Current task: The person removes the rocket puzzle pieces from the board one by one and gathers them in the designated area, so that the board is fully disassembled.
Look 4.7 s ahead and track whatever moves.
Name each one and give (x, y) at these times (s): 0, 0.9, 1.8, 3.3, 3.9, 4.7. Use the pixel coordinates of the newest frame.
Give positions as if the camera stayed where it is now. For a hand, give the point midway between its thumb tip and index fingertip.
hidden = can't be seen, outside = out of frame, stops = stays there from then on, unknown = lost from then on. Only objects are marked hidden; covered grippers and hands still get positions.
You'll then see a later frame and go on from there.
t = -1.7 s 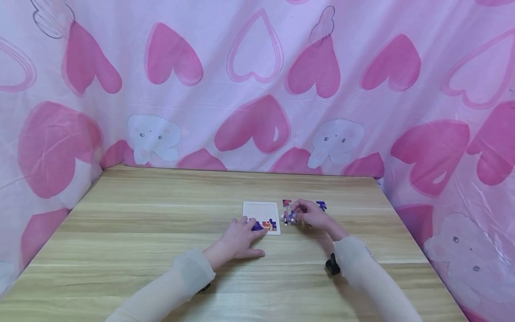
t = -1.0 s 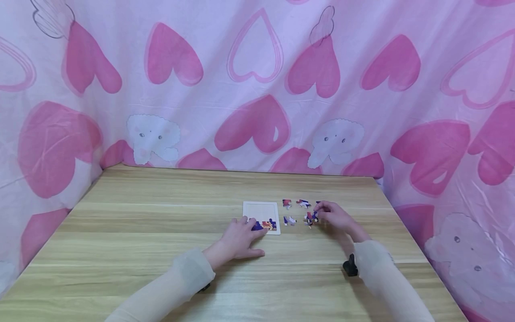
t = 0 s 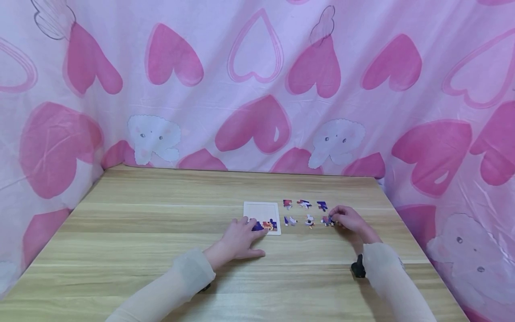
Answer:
left hand: (268, 244) (260, 239) (254, 241) (252, 242) (253, 242) (258, 244)
right hand: (334, 218) (302, 213) (260, 219) (255, 221) (254, 220) (257, 217)

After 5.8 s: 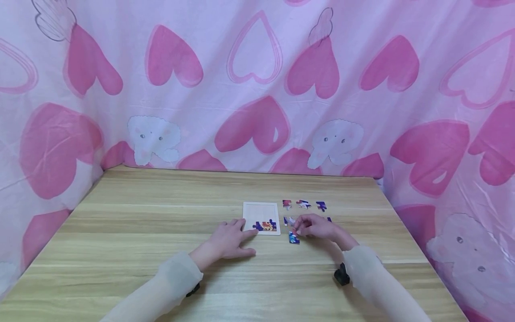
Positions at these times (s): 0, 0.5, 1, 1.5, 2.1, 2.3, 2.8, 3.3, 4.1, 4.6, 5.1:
purple and orange edge puzzle piece: (261, 226) (261, 226) (261, 226) (261, 226) (261, 226) (260, 226) (260, 226) (262, 222) (303, 235) (311, 237) (310, 239)
right hand: (298, 233) (299, 233) (295, 230) (272, 223) (263, 224) (263, 226) (266, 228) (267, 223) (309, 232) (318, 234) (310, 226)

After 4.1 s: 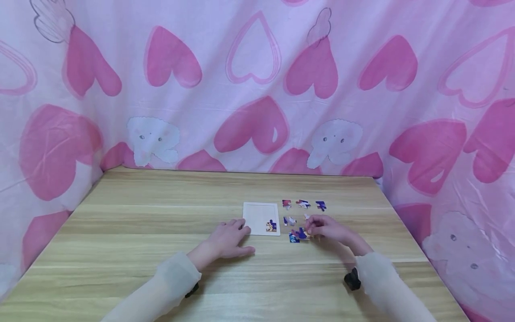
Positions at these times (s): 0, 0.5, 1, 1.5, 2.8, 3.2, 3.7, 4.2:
yellow and purple corner puzzle piece: (271, 226) (271, 226) (271, 226) (271, 226) (272, 226) (272, 225) (273, 225) (292, 230)
right hand: (308, 232) (318, 234) (310, 226) (282, 224) (273, 228) (272, 227) (275, 225) (294, 227)

